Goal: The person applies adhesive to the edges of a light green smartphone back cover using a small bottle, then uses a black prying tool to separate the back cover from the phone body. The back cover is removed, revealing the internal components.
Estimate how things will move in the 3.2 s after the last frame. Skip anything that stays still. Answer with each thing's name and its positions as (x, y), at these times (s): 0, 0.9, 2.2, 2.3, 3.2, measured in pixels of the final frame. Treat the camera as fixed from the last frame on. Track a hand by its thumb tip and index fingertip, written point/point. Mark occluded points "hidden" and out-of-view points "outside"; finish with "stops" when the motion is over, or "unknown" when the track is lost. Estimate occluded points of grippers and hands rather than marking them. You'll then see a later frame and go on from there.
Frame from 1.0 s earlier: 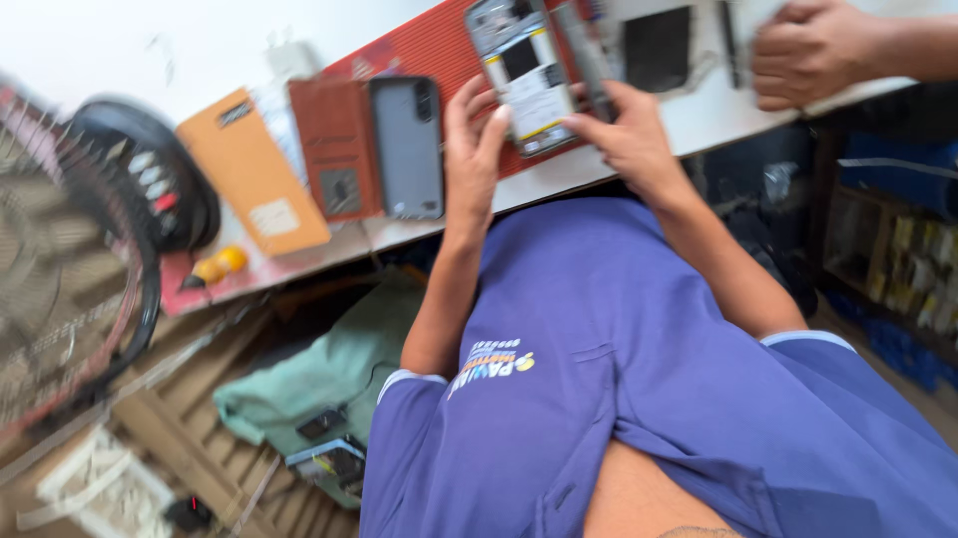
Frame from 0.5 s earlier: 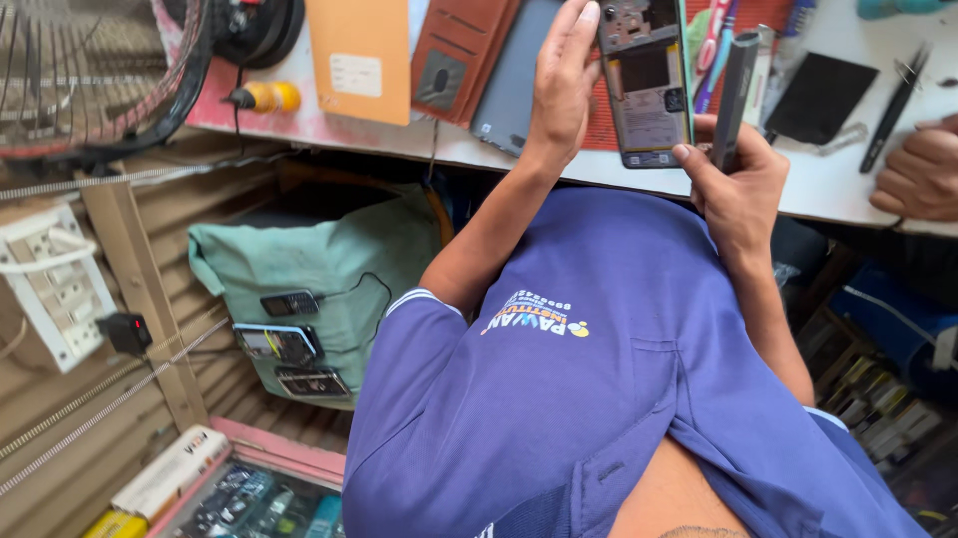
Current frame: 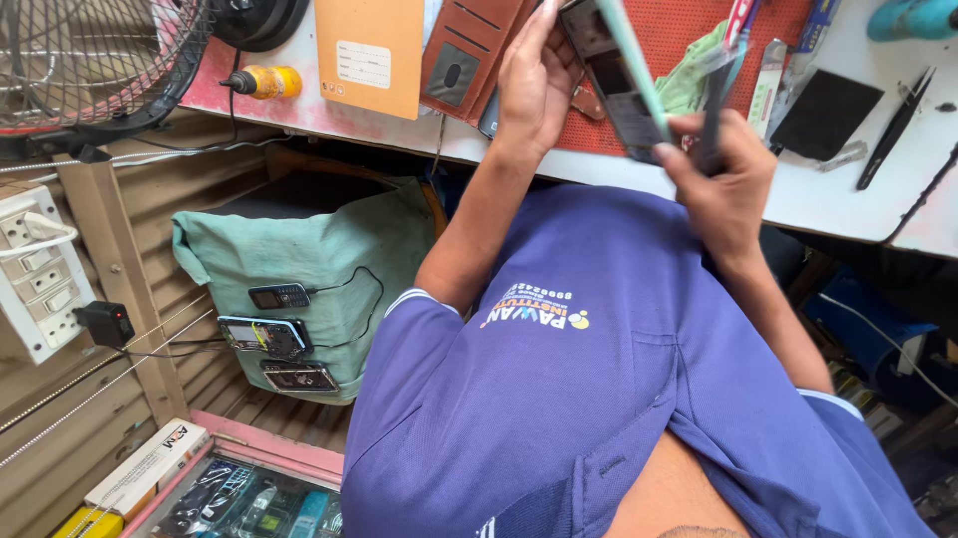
opened light green smartphone: (615, 75) (620, 139) stops
gray pen-style electric screwdriver: (716, 105) (794, 47) (770, 17) (770, 16) (763, 73)
left hand: outside (613, 95)/(626, 36) (618, 83)/(627, 26) (618, 79)/(628, 24) (622, 82)/(635, 28)
right hand: (664, 150)/(678, 120) (723, 61)/(795, 13) (698, 37)/outside (709, 28)/outside (683, 67)/(700, 40)

